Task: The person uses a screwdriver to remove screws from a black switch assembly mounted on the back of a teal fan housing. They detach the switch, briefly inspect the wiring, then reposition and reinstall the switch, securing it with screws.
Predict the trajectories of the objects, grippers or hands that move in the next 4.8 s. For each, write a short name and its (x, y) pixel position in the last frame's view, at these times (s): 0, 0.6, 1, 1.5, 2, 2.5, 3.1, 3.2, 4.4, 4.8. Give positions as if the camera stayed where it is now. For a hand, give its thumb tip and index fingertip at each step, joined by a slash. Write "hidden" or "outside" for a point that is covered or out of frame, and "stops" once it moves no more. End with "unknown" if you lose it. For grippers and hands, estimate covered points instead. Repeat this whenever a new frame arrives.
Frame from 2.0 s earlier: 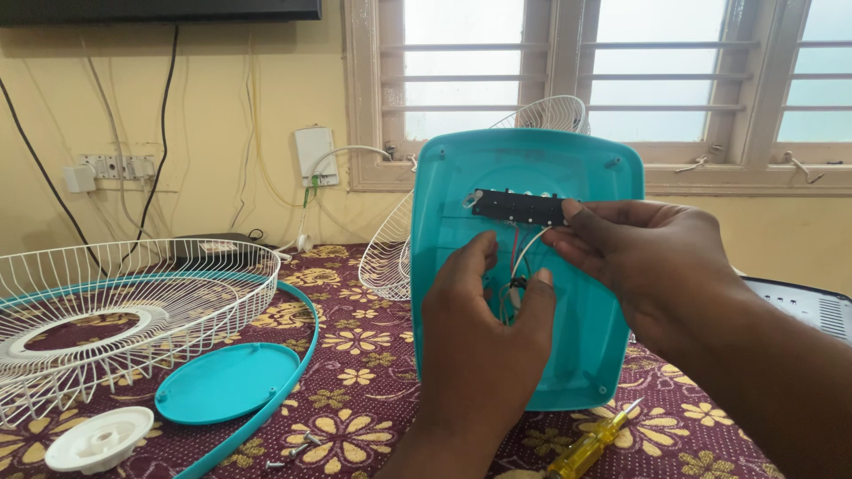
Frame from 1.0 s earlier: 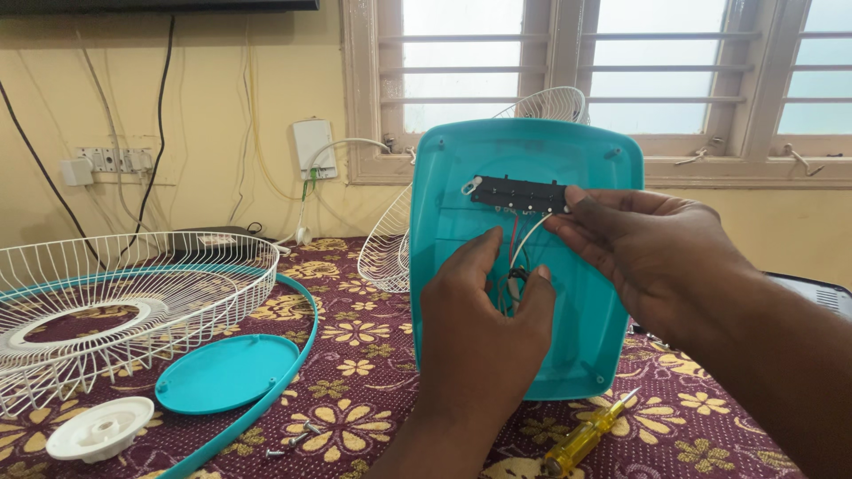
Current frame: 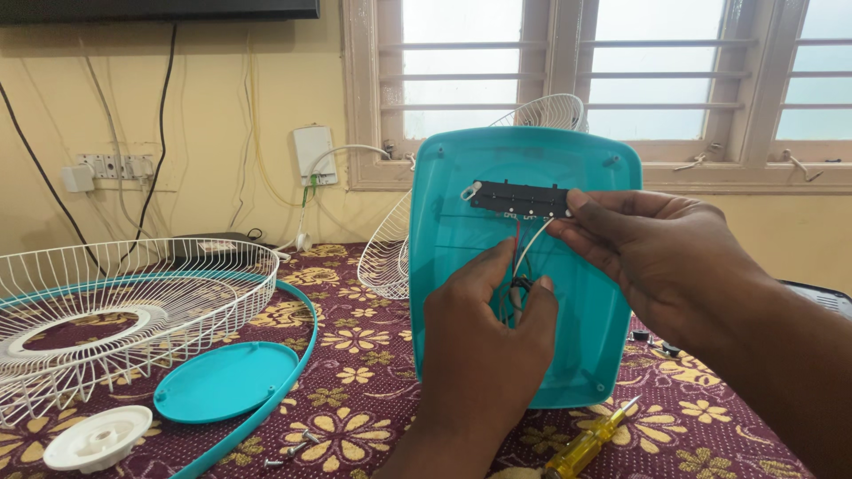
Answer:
black push-button switch assembly: (520, 200) (523, 196) (529, 198) (541, 195) (566, 203) (606, 219) (645, 282) (642, 289) (635, 317) (583, 341)
white cylindrical capacitor: hidden hidden hidden hidden hidden hidden (515, 356) (515, 358) (495, 343) (482, 346)
left hand: (545, 280)/(510, 237) (545, 282)/(515, 244) (549, 278)/(522, 249) (557, 285)/(498, 243) (563, 292)/(494, 246) (597, 316)/(500, 262) (555, 365)/(500, 307) (551, 374)/(498, 324) (517, 349)/(474, 365) (509, 357)/(462, 361)
right hand: (585, 198)/(578, 212) (591, 198)/(580, 211) (599, 197)/(586, 211) (617, 191)/(600, 208) (644, 204)/(626, 220) (692, 242)/(674, 266) (719, 320)/(719, 329) (716, 322)/(715, 338) (709, 336)/(719, 357) (632, 366)/(649, 371)

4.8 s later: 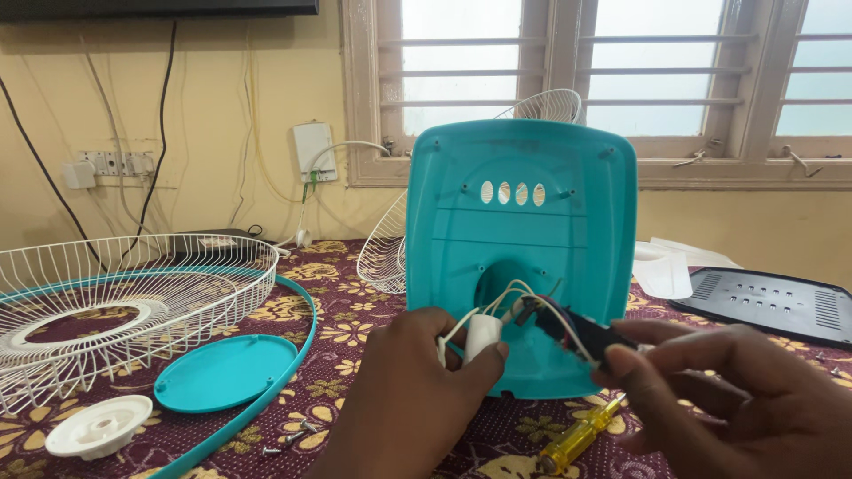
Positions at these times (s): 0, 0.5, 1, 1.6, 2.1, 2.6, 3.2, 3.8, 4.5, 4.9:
black push-button switch assembly: (583, 335) (562, 355) (553, 385) (597, 435) (608, 437) (609, 440) (609, 440) (598, 427) (621, 460) (621, 460)
white cylindrical capacitor: (482, 341) (479, 380) (473, 389) (478, 380) (476, 380) (476, 391) (476, 396) (459, 397) (459, 397) (476, 398)
yellow screwdriver: (583, 435) (583, 435) (583, 435) (583, 435) (583, 435) (556, 448) (733, 392) (778, 408) (766, 416) (766, 416)
left hand: (508, 351)/(462, 355) (492, 379)/(448, 382) (479, 408)/(444, 352) (492, 412)/(440, 391) (473, 412)/(444, 396) (447, 418)/(438, 400) (515, 400)/(475, 360) (614, 470)/(529, 360) (504, 346)/(421, 264) (497, 438)/(462, 364)
right hand: (632, 361)/(649, 365) (600, 418)/(619, 377) (580, 451)/(586, 413) (615, 441)/(621, 419) (625, 416)/(593, 375) (630, 432)/(604, 396) (781, 408)/(796, 405) (809, 413)/(836, 413) unknown

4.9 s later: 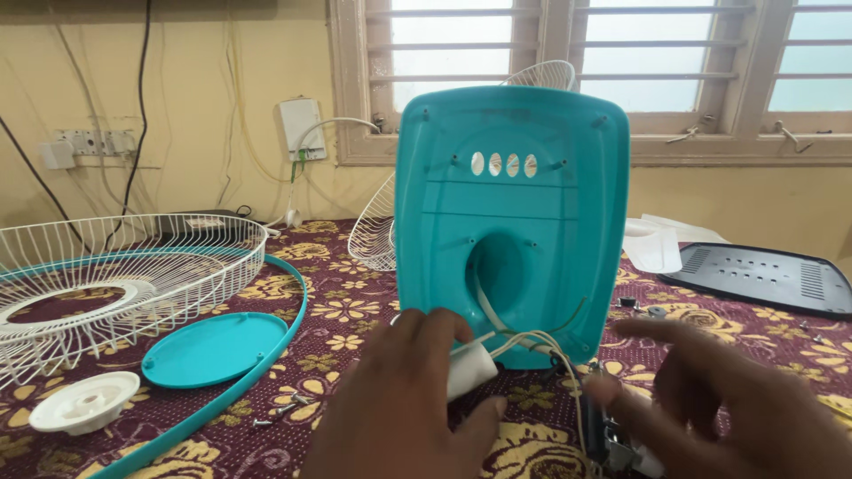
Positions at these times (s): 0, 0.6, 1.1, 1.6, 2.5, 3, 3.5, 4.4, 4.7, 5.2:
black push-button switch assembly: (606, 428) (616, 414) (618, 401) (639, 284) (541, 218) (539, 213) (542, 215) (523, 178) (522, 179) (515, 170)
white cylindrical capacitor: (470, 371) (476, 376) (471, 380) (464, 376) (507, 357) stops
left hand: (491, 410)/(456, 340) (471, 413)/(463, 363) (482, 417)/(451, 349) (485, 403)/(453, 352) (478, 290)/(437, 271) (496, 224)/(475, 209) (503, 272)/(451, 284) (488, 183)/(461, 177) (493, 187)/(475, 182) (489, 167)/(472, 174)
right hand: (608, 393)/(632, 342) (594, 440)/(615, 375) (632, 420)/(652, 390) (673, 279)/(668, 291) (608, 235)/(610, 228) (596, 230)/(595, 216) (606, 226)/(599, 213) (591, 173)/(581, 171) (586, 175)/(580, 174) (569, 168)/(589, 161)

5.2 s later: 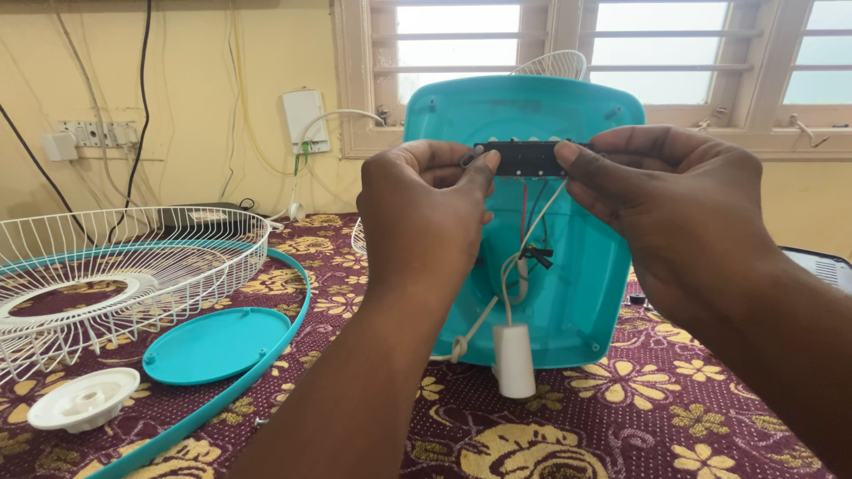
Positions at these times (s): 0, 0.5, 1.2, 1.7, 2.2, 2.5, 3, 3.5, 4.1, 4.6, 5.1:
left hand: (495, 157)/(477, 164) (489, 150)/(473, 163) (488, 152)/(472, 163) (488, 155)/(471, 167) (489, 157)/(471, 169) (489, 158)/(468, 166) (486, 160)/(445, 152) (483, 159)/(452, 158) stops
right hand: (579, 158)/(599, 152) (561, 153)/(585, 151) (559, 152)/(581, 156) (555, 156)/(581, 160) (559, 158)/(577, 163) (562, 160)/(575, 164) (559, 164)/(575, 159) (560, 166)/(581, 156) (554, 162)/(583, 147) stops

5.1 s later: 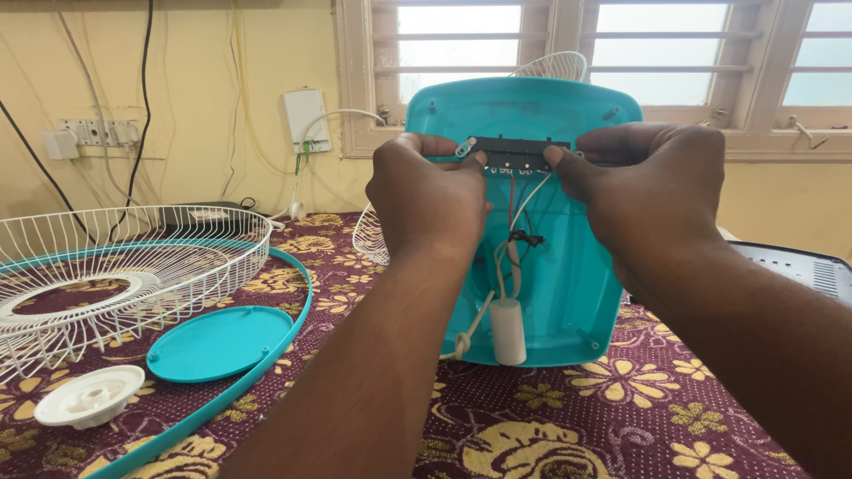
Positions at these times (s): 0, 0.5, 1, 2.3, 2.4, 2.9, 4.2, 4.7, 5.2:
left hand: (481, 153)/(456, 155) (475, 155)/(455, 157) (475, 159)/(459, 160) (473, 160)/(460, 158) (473, 159)/(460, 156) (477, 172)/(440, 159) (307, 425)/(282, 368) (325, 409)/(294, 406) (310, 405)/(296, 412)
right hand: (552, 156)/(582, 145) (545, 147)/(576, 143) (545, 151)/(576, 143) (536, 163)/(555, 132) (536, 162)/(553, 135) (537, 164)/(559, 138) (553, 165)/(574, 147) stops

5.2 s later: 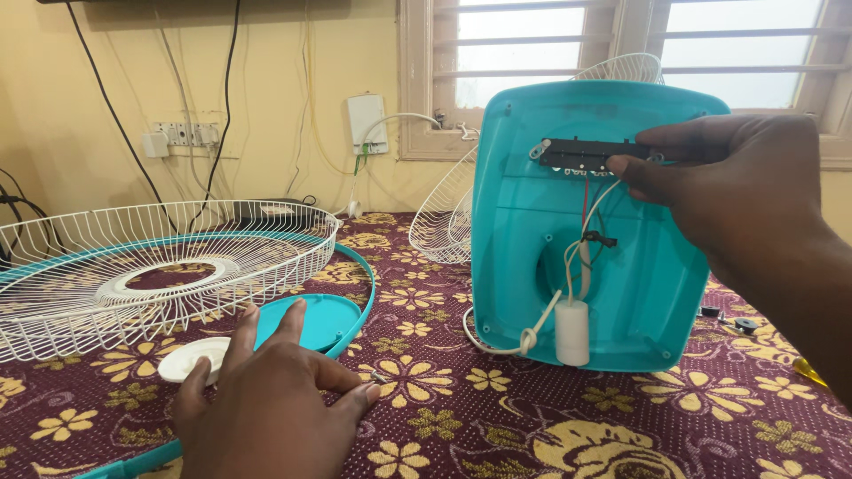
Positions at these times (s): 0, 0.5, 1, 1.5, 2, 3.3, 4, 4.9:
black push-button switch assembly: (592, 156) (591, 157) (592, 160) (592, 158) (594, 157) (611, 152) (584, 148) (590, 152)
small silver screw: hidden hidden hidden (324, 344) (356, 350) (611, 136) (622, 157) (606, 168)
left hand: (372, 398)/(357, 404) (365, 403)/(361, 407) (357, 405)/(350, 400) (321, 362)/(306, 366) (347, 371)/(332, 376) (614, 135)/(602, 130) (614, 168)/(613, 161) (601, 176)/(594, 166)
right hand: (624, 170)/(645, 147) (624, 172)/(646, 148) (625, 174)/(644, 155) (623, 175)/(645, 152) (622, 168)/(642, 149) (624, 164)/(623, 146) (622, 170)/(634, 147) (624, 169)/(632, 166)

